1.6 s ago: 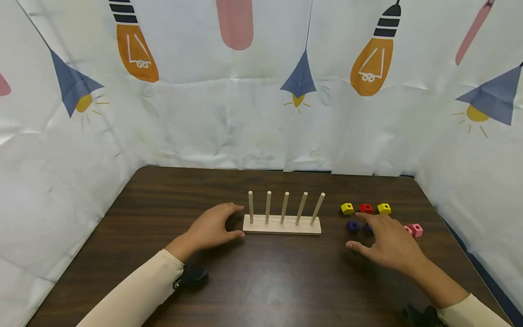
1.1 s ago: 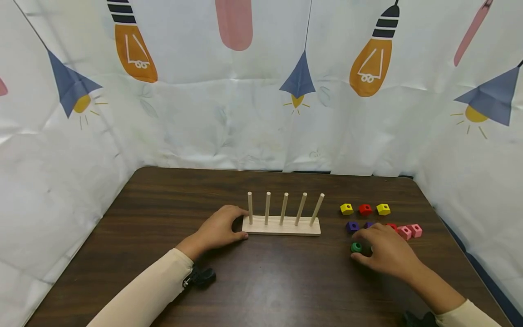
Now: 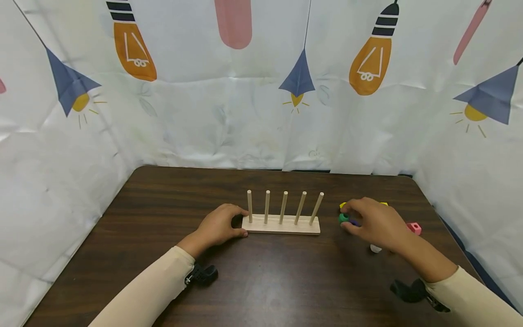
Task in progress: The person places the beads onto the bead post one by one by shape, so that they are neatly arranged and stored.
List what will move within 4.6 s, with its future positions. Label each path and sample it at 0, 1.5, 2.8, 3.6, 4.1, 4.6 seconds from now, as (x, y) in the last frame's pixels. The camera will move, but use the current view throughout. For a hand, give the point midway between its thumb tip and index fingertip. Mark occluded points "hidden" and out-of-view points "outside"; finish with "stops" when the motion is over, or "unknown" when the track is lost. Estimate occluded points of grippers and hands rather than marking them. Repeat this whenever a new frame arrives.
green round bead: (343, 218) (326, 187) (293, 188) (277, 186) (267, 186) (258, 187)
right hand: (337, 224) (317, 190) (283, 191) (266, 189) (256, 189) (246, 190)

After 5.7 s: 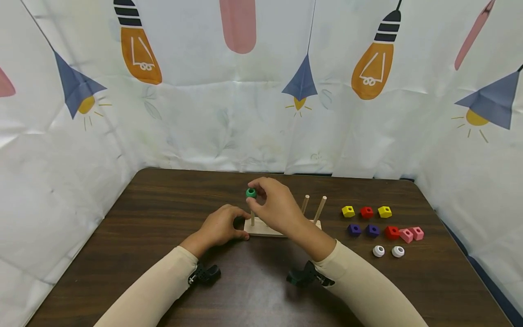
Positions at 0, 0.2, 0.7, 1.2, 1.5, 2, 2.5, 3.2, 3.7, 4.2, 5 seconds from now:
green round bead: (251, 193) (252, 196) (253, 207) (252, 218) stops
white round bead: (378, 251) (378, 251) (378, 251) (378, 251) (378, 251) (378, 251) (378, 251) (378, 251) (378, 251) (375, 251) (360, 232)
right hand: (239, 195) (241, 196) (250, 195) (249, 208) (249, 211) (254, 223) (280, 239) (343, 240) (370, 247) (366, 254) (353, 236)

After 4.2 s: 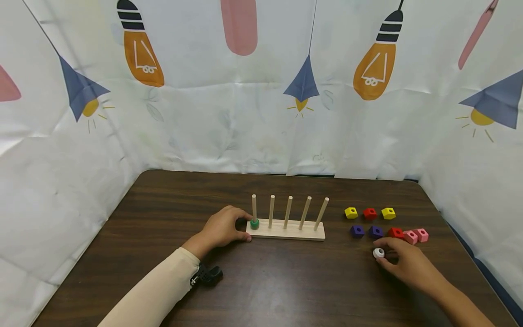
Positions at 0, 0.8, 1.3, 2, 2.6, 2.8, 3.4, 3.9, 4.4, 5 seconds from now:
white round bead: (378, 253) (363, 234) (353, 219) (344, 203) (335, 196) (331, 194) (318, 193) (307, 192) (296, 190) (282, 191)
right hand: (369, 256) (356, 238) (346, 223) (337, 206) (328, 199) (324, 198) (310, 196) (298, 195) (286, 193) (272, 194)

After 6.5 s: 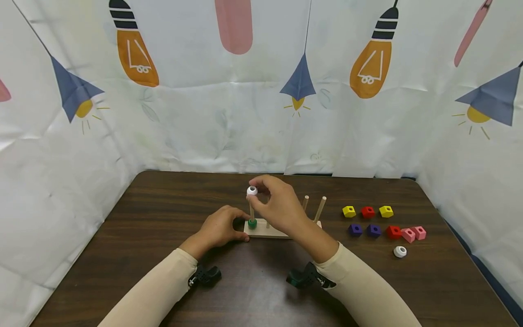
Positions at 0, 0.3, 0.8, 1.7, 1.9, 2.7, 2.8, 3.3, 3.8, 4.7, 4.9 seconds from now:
white round bead: (252, 192) (251, 194) (252, 206) (252, 219) stops
right hand: (241, 192) (239, 194) (247, 194) (252, 212) (256, 220) (291, 243) (297, 243) (322, 242) (355, 240) (390, 251) (391, 254)

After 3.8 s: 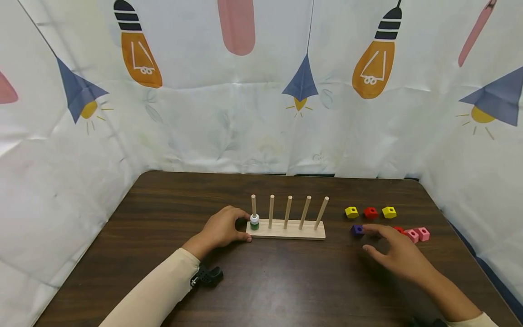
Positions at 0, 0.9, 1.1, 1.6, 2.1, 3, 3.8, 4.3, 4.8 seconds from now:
white round bead: (403, 253) (403, 253) (403, 253) (395, 249) (380, 233) (352, 206) (336, 195) (325, 193) (316, 193)
right hand: (357, 241) (393, 253) (394, 255) (387, 253) (374, 240) (344, 211) (329, 199) (318, 196) (307, 198)

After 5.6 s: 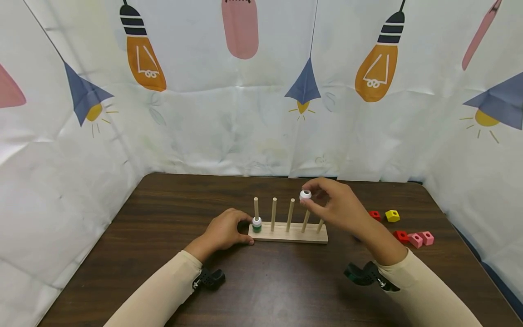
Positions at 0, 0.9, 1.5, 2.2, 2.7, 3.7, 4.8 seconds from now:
white round bead: (305, 195) (287, 195) (276, 196) (263, 195) (259, 194) (257, 203) (257, 215)
right hand: (296, 200) (277, 199) (265, 199) (251, 199) (246, 196) (245, 200) (254, 215)

